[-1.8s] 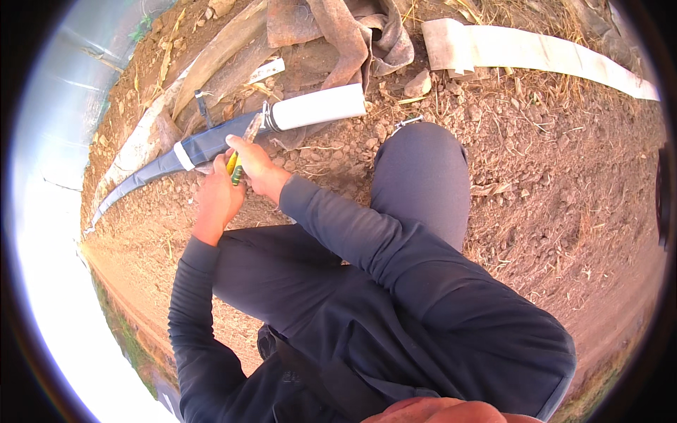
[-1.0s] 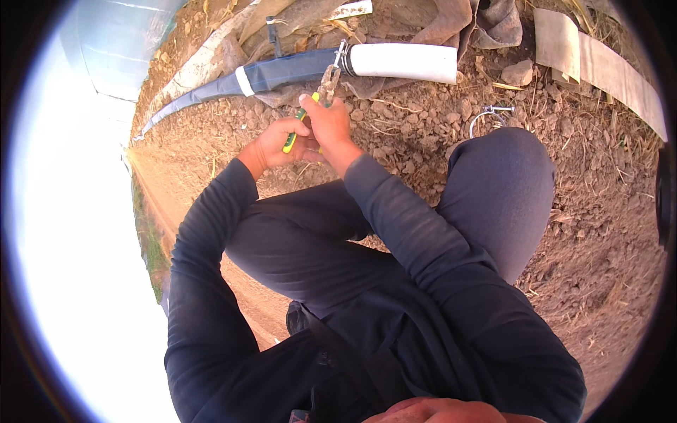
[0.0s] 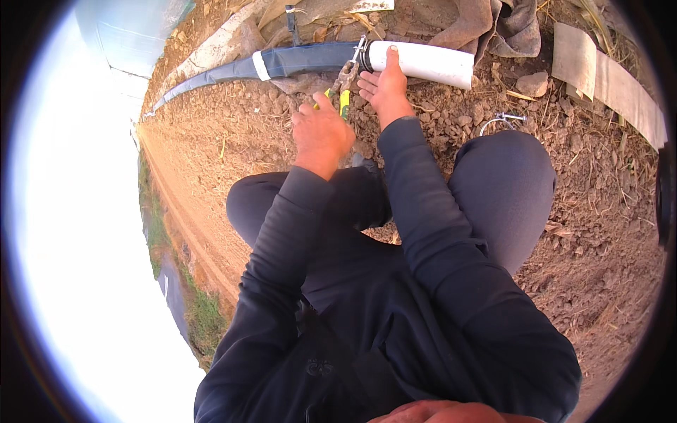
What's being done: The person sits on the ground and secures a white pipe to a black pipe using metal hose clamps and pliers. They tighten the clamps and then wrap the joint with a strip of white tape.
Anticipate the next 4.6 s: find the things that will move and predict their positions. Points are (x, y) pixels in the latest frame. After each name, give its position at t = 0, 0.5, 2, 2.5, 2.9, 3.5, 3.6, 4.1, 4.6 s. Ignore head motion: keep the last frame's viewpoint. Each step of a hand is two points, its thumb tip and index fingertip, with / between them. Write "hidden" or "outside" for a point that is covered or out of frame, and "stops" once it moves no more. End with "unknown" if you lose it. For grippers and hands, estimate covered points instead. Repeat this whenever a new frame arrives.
yellow-green pliers: (341, 89) (342, 101) (340, 97) (340, 97) (341, 96) (334, 102) (339, 100) (342, 94) (336, 102)
left hand: (341, 126)/(314, 98) (331, 116)/(359, 115) (324, 108)/(357, 113) (325, 108)/(357, 114) (325, 110)/(355, 112) (332, 122)/(343, 118) (329, 121)/(348, 118) (326, 111)/(350, 113) (335, 124)/(338, 117)

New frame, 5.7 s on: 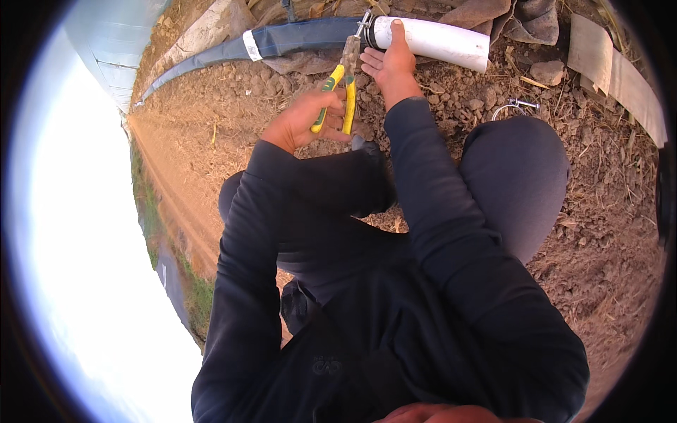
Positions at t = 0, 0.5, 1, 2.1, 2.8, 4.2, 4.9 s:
yellow-green pliers: (343, 78) (343, 73) (346, 66) (346, 70) (349, 61) (349, 72) (344, 70)
left hand: (341, 100)/(349, 97) (320, 86)/(360, 88) (349, 108)/(326, 74) (328, 90)/(364, 81) (340, 101)/(335, 62) (346, 98)/(359, 74) (317, 87)/(365, 75)
right hand: (397, 21)/(390, 39) (398, 20)/(386, 40) (397, 20)/(387, 39) (411, 25)/(398, 39) (404, 23)/(397, 36) stops

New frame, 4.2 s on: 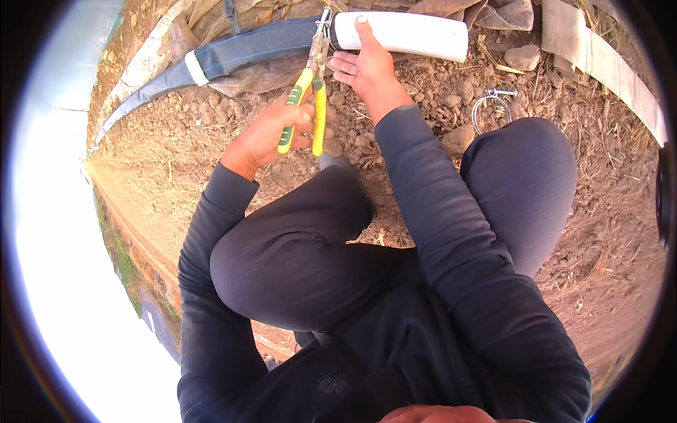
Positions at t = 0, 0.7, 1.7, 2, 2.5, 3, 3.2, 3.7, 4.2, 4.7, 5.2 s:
yellow-green pliers: (311, 84) (306, 83) (308, 71) (301, 95) (313, 93) (318, 91) (317, 91) (313, 92) (304, 112) (239, 77) (260, 64)
white pipe: (402, 34) (402, 35) (409, 35) (402, 34) (420, 28) (410, 32) (404, 34) (411, 34) (404, 34) (365, 35) (347, 33)
blue-black flat hose: (197, 68) (197, 68) (197, 68) (197, 68) (197, 68) (197, 68) (197, 68) (197, 68) (197, 68) (178, 85) (167, 96)
metal hose clamp: (330, 29) (330, 29) (330, 29) (330, 29) (330, 29) (330, 29) (330, 29) (330, 29) (330, 29) (288, 34) (268, 40)
left hand: (313, 115)/(321, 85) (278, 108)/(329, 85) (307, 114)/(279, 74) (299, 119)/(305, 99) (320, 124)/(305, 99) (326, 121)/(303, 91) (326, 121)/(303, 91) (322, 121)/(302, 92) (315, 135)/(325, 116) (274, 108)/(252, 78) (282, 96)/(228, 83)
right hand: (359, 18)/(350, 39) (362, 19)/(351, 39) (356, 23)/(348, 42) (352, 31)/(350, 46) (347, 49)/(355, 10) (347, 48)/(353, 7) (345, 49)/(347, 7) (341, 52)/(357, 11) (419, 58)/(404, 16) (418, 58)/outside (399, 29)/outside

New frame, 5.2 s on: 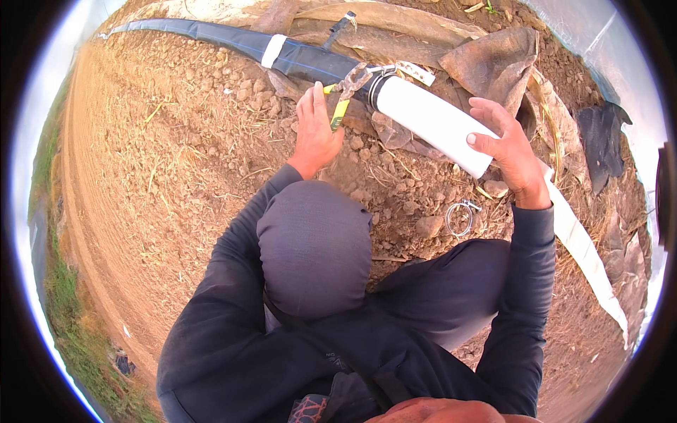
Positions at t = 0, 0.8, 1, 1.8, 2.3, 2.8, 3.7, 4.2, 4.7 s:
yellow-green pliers: (345, 92) (344, 71) (335, 66) (355, 67) (335, 49) (359, 64) (360, 68) (342, 55) (360, 67)
white pipe: (435, 122) (434, 89) (438, 89) (442, 84) (447, 86) (449, 84) (448, 86) (449, 89) (446, 84)
blue-black flat hose: (267, 49) (256, 46) (259, 45) (258, 45) (263, 38) (269, 39) (270, 38) (272, 36) (268, 39)
metal hose clamp: (379, 86) (364, 64) (367, 61) (371, 59) (376, 58) (378, 58) (379, 59) (382, 60) (376, 59)
left hand: (336, 124)/(317, 85) (345, 111)/(321, 75) (328, 92)/(315, 53) (355, 110)/(329, 76) (315, 67)/(317, 28) (353, 105)/(330, 71) (360, 113)/(334, 79) (323, 82)/(320, 41) (365, 108)/(331, 79)
right hand: (469, 139)/(473, 102) (462, 114)/(500, 79) (468, 112)/(502, 81) (478, 97)/(506, 74) (481, 101)/(512, 77) (484, 99)/(514, 76) (482, 103)/(512, 81) (481, 108)/(514, 83) (479, 102)/(511, 77)

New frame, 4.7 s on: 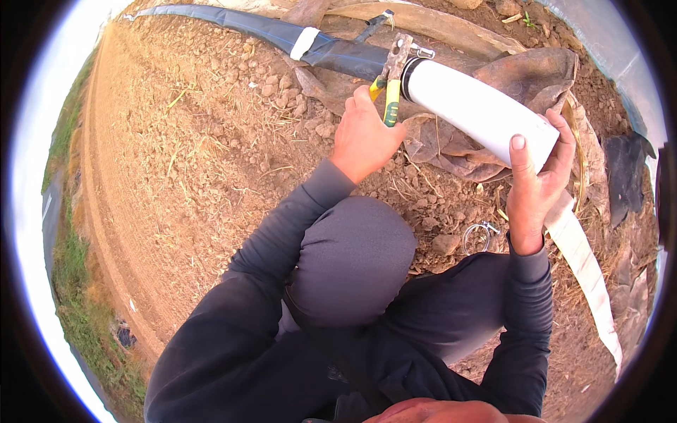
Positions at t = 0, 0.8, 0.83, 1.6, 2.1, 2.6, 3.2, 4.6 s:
yellow-green pliers: (391, 77) (385, 70) (388, 72) (355, 68) (354, 137) (356, 167) stops
white pipe: (481, 109) (492, 112) (492, 111) (494, 158) (474, 155) (462, 157) (460, 158) (473, 163)
blue-black flat hose: (294, 40) (311, 35) (309, 35) (330, 56) (328, 47) (317, 51) stops
metal hose clamp: (409, 73) (418, 72) (419, 72) (418, 105) (429, 114) (434, 123) stops
left hand: (394, 121)/(360, 86) (369, 110)/(355, 65) (375, 115)/(358, 72) (355, 77)/(359, 35) (338, 157)/(330, 119) (422, 118)/(406, 115) (416, 114)/(407, 119) (394, 105)/(406, 83)
right hand: (514, 134)/(550, 110) (515, 139)/(550, 115) (515, 140)/(549, 116) (521, 152)/(544, 127) (491, 197)/(500, 158) (470, 193)/(483, 163) (470, 195)/(481, 165) (543, 233)/(553, 233)

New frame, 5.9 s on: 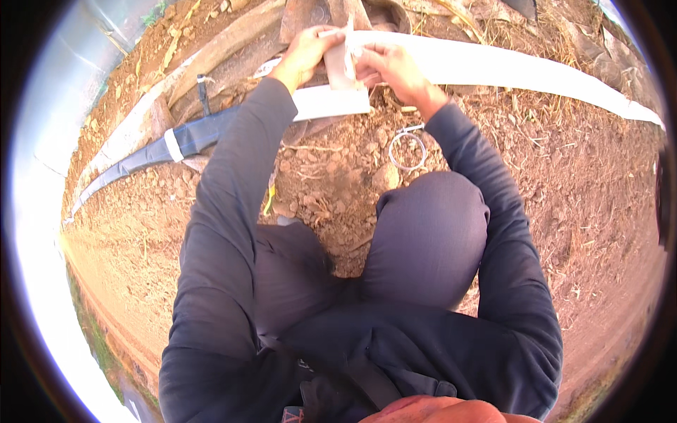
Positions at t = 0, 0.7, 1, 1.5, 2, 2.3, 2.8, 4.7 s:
metal hose clamp: (407, 149) (407, 149) (407, 149) (407, 149) (409, 149) (406, 141) (415, 93) (350, 110)
white flat hose strip: (492, 67) (489, 77) (478, 69) (510, 71) (564, 73) (551, 72) stops
left hand: (339, 31)/(341, 31) (328, 34)/(331, 26) (326, 46)/(329, 38) (376, 31)/(377, 31) (402, 127)/(399, 126) (394, 128)/(393, 121) (403, 79)/(404, 64) (345, 92)/(332, 111)
right hand: (359, 51)/(357, 56) (325, 42)/(324, 46) (334, 52)/(323, 52) (409, 6)/outside (561, 31)/(567, 37) (444, 77)/(453, 55) (451, 69)/(415, 82) (348, 128)/(354, 119)

